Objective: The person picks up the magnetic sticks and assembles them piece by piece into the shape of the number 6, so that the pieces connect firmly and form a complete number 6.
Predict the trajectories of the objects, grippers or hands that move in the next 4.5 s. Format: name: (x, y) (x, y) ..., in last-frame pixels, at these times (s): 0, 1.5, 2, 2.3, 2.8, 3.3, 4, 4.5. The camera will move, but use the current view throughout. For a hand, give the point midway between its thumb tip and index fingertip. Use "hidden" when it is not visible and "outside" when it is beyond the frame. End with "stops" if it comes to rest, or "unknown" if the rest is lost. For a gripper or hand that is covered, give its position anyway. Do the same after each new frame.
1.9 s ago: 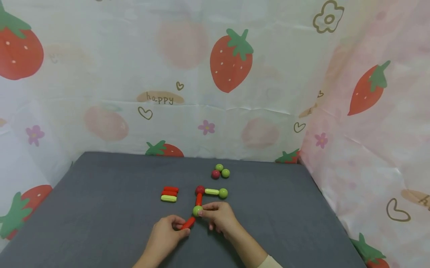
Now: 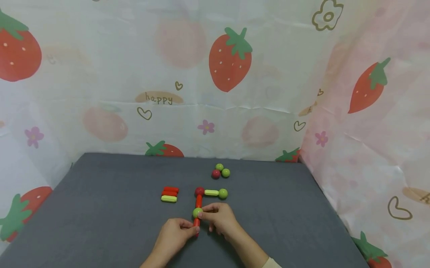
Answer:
green magnetic ball: (226, 173) (226, 173) (225, 173) (225, 173) (227, 171) (225, 176) (209, 217) (202, 238)
left hand: (196, 223) (196, 223) (196, 223) (196, 223) (196, 223) (196, 223) (198, 217) (199, 215)
right hand: (198, 207) (224, 167) (223, 169) (222, 169) (224, 167) (221, 172) (207, 211) (201, 229)

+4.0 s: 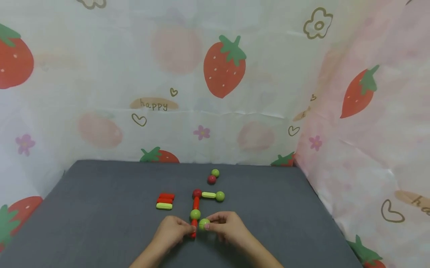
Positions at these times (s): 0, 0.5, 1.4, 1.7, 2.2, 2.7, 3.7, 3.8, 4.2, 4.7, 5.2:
green magnetic ball: (204, 224) (197, 246) (193, 240) stops
yellow-green magnetic stick: (164, 205) (164, 205) (164, 205) (164, 205) (164, 205) (164, 205) (164, 205) (164, 205) (164, 207) (166, 218) (168, 238)
left hand: (193, 224) (195, 221) (195, 220) (195, 221) (192, 220) (182, 212) (166, 201) (166, 202) (166, 204) (167, 214) (168, 232)
right hand: (203, 217) (197, 236) (193, 231) stops

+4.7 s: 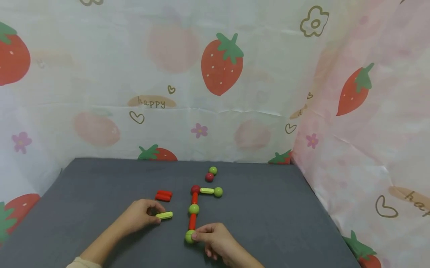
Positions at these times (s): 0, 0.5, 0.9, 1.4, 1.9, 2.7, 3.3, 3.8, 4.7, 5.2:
yellow-green magnetic stick: (164, 215) (166, 234) (175, 248) (189, 258) (194, 258) stops
left hand: (165, 212) (166, 229) (174, 241) (186, 251) (190, 252) (186, 231) (187, 231) (187, 232) stops
right hand: (191, 228) (190, 227) (191, 226) (191, 226) (192, 226) (190, 228) (187, 229) (189, 231) (194, 248) (193, 249)

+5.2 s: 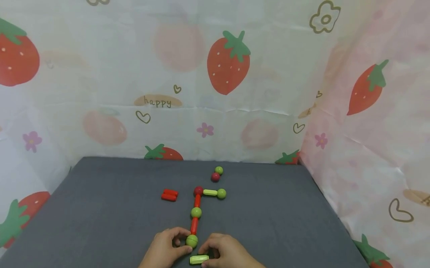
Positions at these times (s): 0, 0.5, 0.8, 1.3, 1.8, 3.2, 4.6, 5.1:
yellow-green magnetic stick: (200, 259) (199, 258) (201, 246) (207, 221) (211, 213) (206, 214) stops
right hand: (199, 250) (198, 249) (200, 239) (206, 217) (210, 209) (205, 208) (175, 180) (171, 188)

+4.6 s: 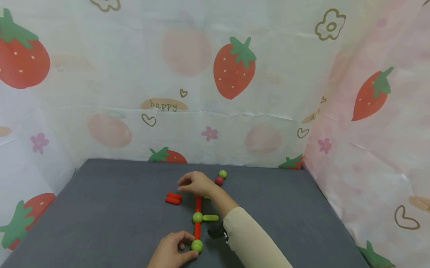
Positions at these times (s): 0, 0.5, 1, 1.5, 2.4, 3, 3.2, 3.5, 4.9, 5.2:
red magnetic stick: (175, 196) (175, 196) (173, 196) (174, 195) (187, 194) (200, 211) (204, 219) (209, 228) (211, 247) (211, 247)
right hand: (179, 183) (175, 191) (177, 191) (177, 190) (189, 190) (201, 206) (204, 213) (209, 222) (211, 239) (210, 239)

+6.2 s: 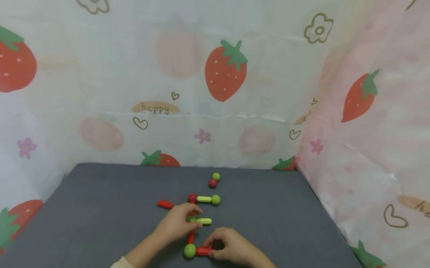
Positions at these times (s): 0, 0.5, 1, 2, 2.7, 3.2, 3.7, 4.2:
right hand: (204, 242) (204, 243) (204, 243) (211, 214) (210, 178) (211, 179) (209, 182) (213, 181)

